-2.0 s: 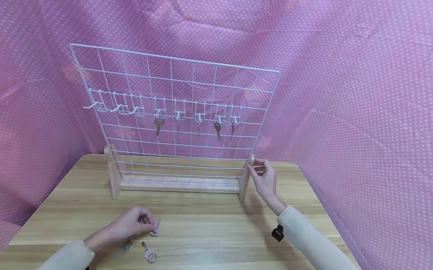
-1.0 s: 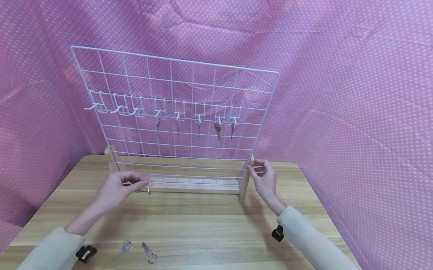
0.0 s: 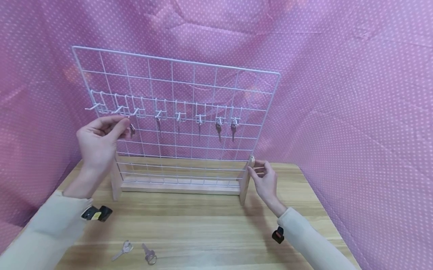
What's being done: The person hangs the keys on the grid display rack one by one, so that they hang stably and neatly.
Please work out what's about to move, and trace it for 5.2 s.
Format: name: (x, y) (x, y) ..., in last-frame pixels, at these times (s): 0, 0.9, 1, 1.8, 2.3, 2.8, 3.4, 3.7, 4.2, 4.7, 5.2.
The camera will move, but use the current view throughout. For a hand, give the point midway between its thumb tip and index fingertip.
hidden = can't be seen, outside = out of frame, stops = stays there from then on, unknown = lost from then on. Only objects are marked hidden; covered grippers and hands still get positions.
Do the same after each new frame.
brassy key with ring: (150, 255) (150, 255) (150, 255) (150, 255) (150, 255) (150, 257) (152, 257) (153, 256) (152, 245) (149, 219) (145, 193)
left hand: (125, 119) (126, 120) (130, 131) (152, 214) (153, 250) (152, 261) (154, 259) (153, 258) (150, 245) (146, 217) (140, 190)

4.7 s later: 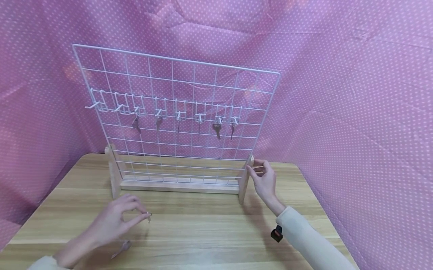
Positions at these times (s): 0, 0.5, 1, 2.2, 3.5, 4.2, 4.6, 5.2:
brassy key with ring: (149, 218) (145, 191) (129, 156) (115, 121) stops
left hand: (146, 216) (139, 189) (124, 151) (109, 113) (119, 211) (123, 242) stops

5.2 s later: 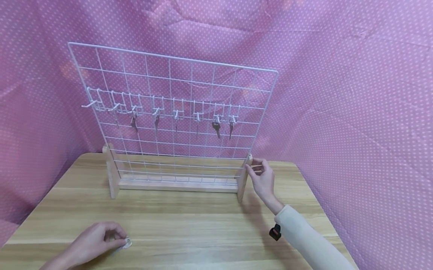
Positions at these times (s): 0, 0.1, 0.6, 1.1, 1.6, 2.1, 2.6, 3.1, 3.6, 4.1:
silver key with ring: (125, 245) (126, 244) (126, 244) (127, 242) (128, 244) (123, 220) (100, 163) (84, 123) (80, 112) (83, 113)
left hand: (124, 240) (125, 240) (126, 241) (126, 241) (127, 238) (120, 216) (96, 161) (80, 117) (76, 103) (81, 105)

